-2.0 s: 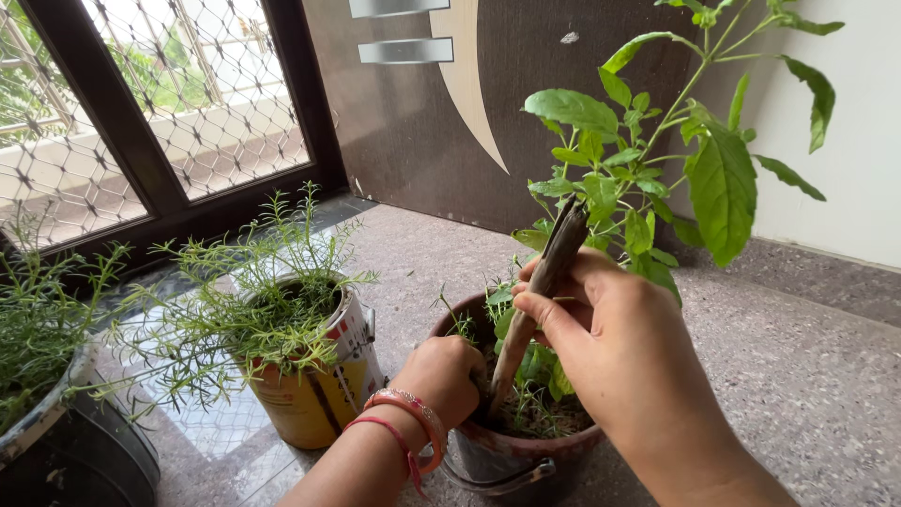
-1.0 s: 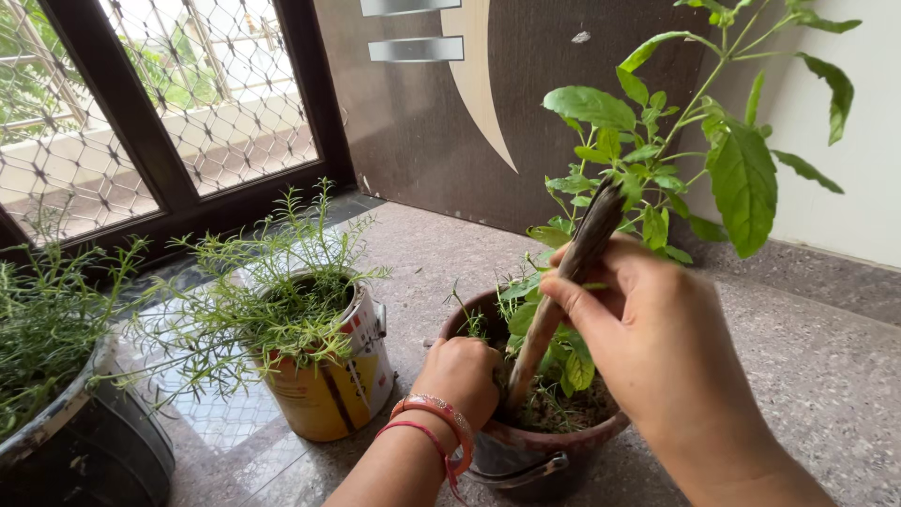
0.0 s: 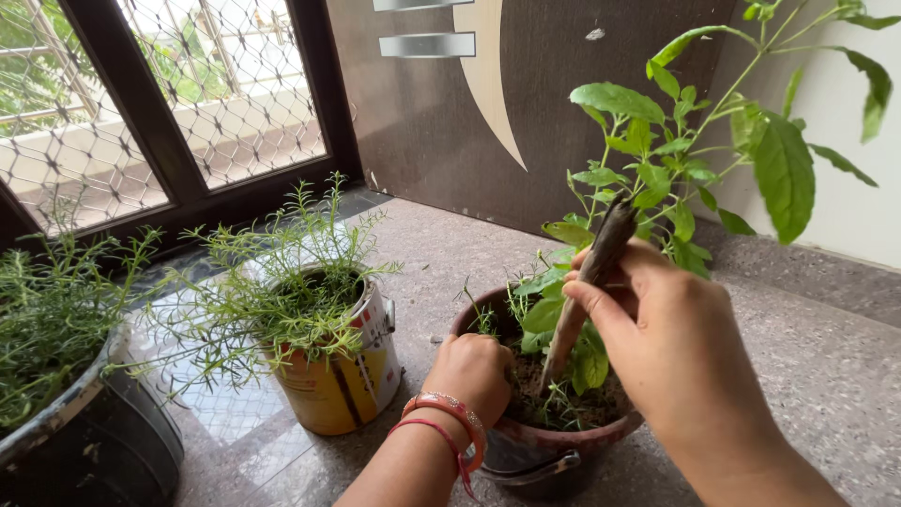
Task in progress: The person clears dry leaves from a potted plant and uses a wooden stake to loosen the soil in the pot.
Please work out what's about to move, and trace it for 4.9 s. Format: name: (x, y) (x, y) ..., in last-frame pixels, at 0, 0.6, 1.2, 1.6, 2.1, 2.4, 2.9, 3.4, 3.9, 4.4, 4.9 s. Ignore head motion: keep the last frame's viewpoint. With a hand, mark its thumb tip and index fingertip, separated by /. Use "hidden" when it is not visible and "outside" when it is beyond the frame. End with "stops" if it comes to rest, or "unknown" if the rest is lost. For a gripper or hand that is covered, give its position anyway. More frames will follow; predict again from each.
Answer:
short wooden stake with a dark end: (584, 292) (570, 297) (574, 285) (572, 293) (564, 270) (492, 200) (747, 233) (719, 295) (753, 276) (690, 310) (722, 291)
left hand: (496, 376)/(505, 375) (497, 378)/(505, 377) (496, 383)/(515, 374) (499, 380)/(508, 376) (552, 379)/(535, 351) (578, 304)/(551, 269) (738, 358)/(706, 325) (675, 378)/(657, 355) (609, 383)/(627, 365) (610, 382)/(615, 362) (592, 380)/(602, 366)
right hand: (569, 295)/(577, 283) (561, 295)/(569, 270) (568, 290)/(575, 265) (562, 292)/(571, 271) (550, 288)/(544, 259) (803, 214)/(775, 191) (736, 338)/(715, 299) (723, 328)/(695, 279) (724, 277)/(730, 290) (684, 318)/(681, 287) (699, 300)/(698, 282)

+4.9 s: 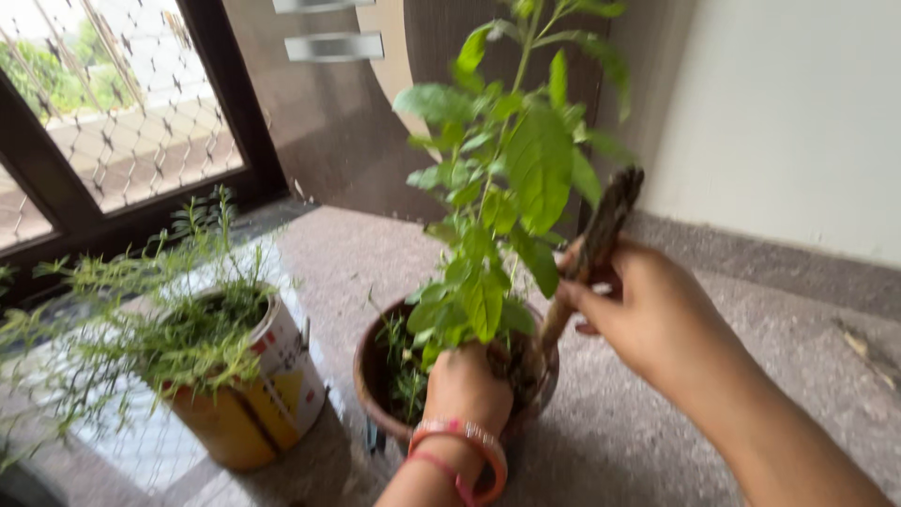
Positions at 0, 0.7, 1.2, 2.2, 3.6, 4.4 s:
short wooden stake with a dark end: (581, 275) (554, 305) (561, 300) (556, 299) (571, 272) (574, 265)
left hand: (489, 373)/(500, 357) (483, 377)/(493, 361) (481, 379)/(485, 367) (487, 388)/(469, 353) (486, 384)/(487, 371) (486, 388)/(483, 378)
right hand: (560, 286)/(563, 268) (529, 309)/(548, 303) (541, 310)/(555, 309) (532, 303)/(551, 304) (551, 288)/(568, 278) (549, 288)/(552, 272)

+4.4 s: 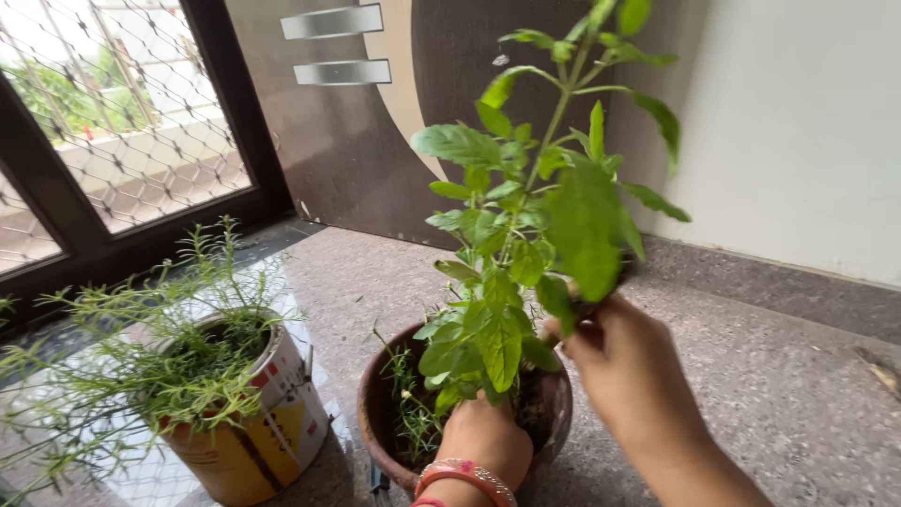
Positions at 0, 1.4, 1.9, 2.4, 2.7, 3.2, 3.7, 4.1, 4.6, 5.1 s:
short wooden stake with a dark end: (591, 299) (678, 436) (678, 447) (679, 458) stops
left hand: (500, 421)/(496, 409) (709, 426)/(698, 418) (743, 345)/(777, 335) (429, 415)/(438, 432) (383, 409)/(407, 408) (416, 407)/(434, 402) (425, 419)/(420, 426) (418, 427)/(424, 423) (411, 418)/(428, 411) (405, 404)/(425, 397)
right hand: (566, 322)/(569, 305) (722, 364)/(706, 359) (706, 323)/(677, 301) (487, 360)/(475, 405) (444, 419)/(459, 427) (480, 424)/(464, 419) (484, 427)/(465, 409) (484, 425)/(468, 414) (480, 419)/(464, 408) (472, 415)/(461, 403)

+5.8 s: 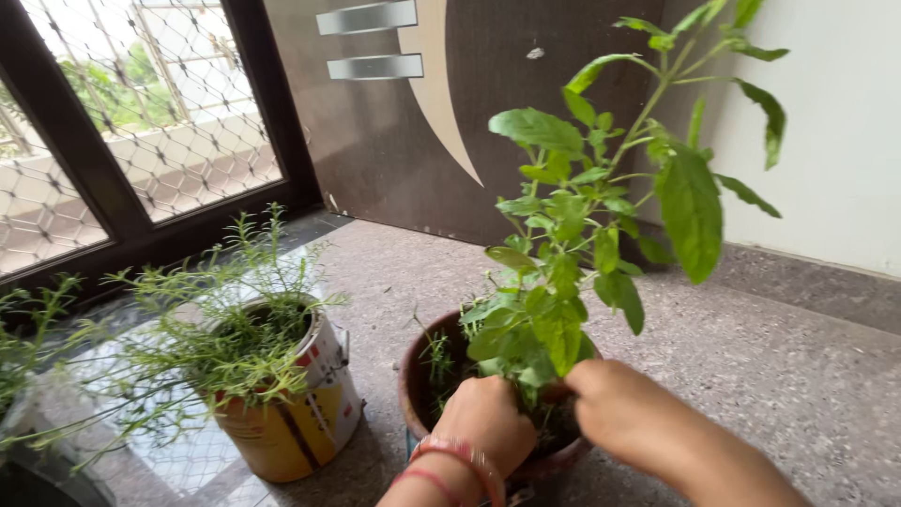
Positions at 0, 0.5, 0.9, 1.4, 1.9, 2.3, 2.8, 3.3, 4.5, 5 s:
left hand: (514, 414)/(511, 411) (527, 436)/(521, 429) (529, 446)/(515, 457) (539, 441)/(522, 445) (537, 450)/(533, 437) (534, 455)/(527, 438) (529, 456)/(528, 437) (544, 459)/(534, 439) (546, 452)/(536, 432) (437, 387)/(466, 389)
right hand: (586, 403)/(559, 398) (578, 408)/(551, 399) (605, 393)/(575, 393) (599, 395)/(571, 395) (598, 391)/(575, 396) (593, 390)/(571, 390) (585, 391)/(570, 389) (585, 389)/(571, 388) (592, 399)/(567, 393) (576, 432)/(545, 440)

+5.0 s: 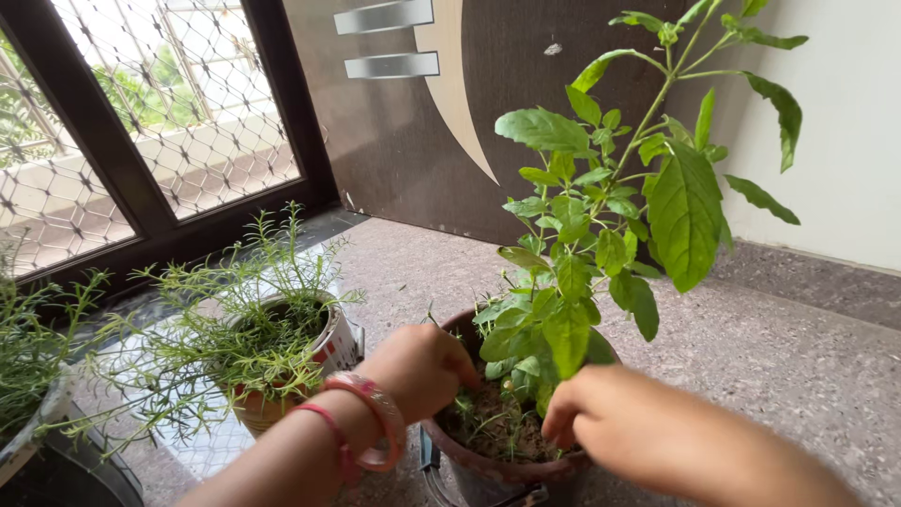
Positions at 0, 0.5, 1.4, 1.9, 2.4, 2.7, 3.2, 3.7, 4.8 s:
left hand: (446, 378)/(474, 381) (440, 384)/(470, 373) (460, 405)/(462, 400) (435, 376)/(461, 374) (462, 396)/(459, 388) (471, 383)/(461, 377) (478, 388)/(469, 376) (478, 389)/(473, 370) (475, 393)/(476, 380)
right hand: (583, 425)/(551, 432) (520, 437)/(491, 425) (516, 428)/(508, 390) (525, 426)/(508, 401) (519, 408)/(504, 398) (519, 407)/(499, 394) (521, 413)/(507, 406) (521, 407)/(508, 400) (611, 369)/(589, 370)

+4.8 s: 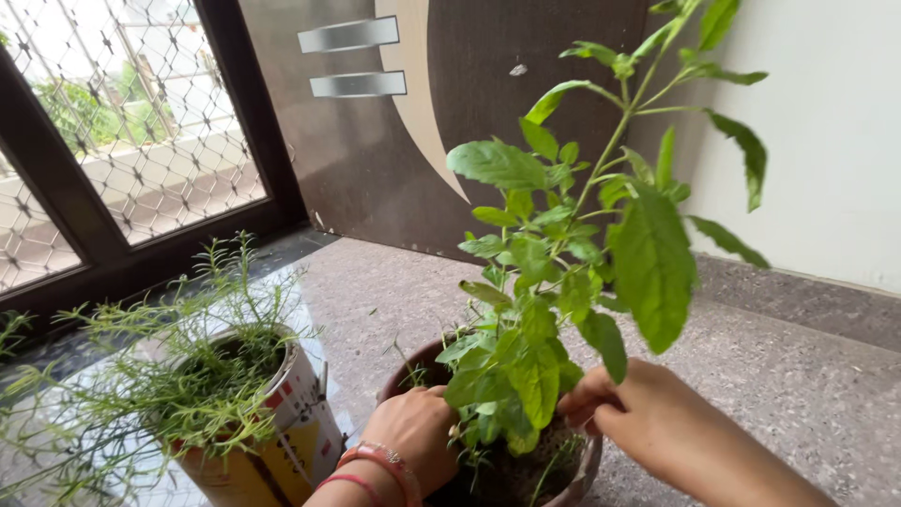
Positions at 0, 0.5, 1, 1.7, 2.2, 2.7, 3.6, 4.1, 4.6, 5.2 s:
left hand: (451, 442)/(453, 426) (488, 441)/(490, 423) (504, 441)/(494, 403) (499, 430)/(495, 404) (446, 423)/(460, 405) (382, 447)/(378, 439) (415, 470)/(404, 455) (404, 445)/(413, 428) (397, 417)/(396, 413) (411, 433)/(423, 423)
right hand: (593, 414)/(571, 413) (566, 433)/(562, 419) (575, 467)/(552, 452) (559, 472)/(550, 463) (563, 467)/(543, 461) (461, 457)/(426, 447) (470, 453)/(434, 439) (466, 453)/(449, 456) (531, 500)/outside (544, 500)/outside

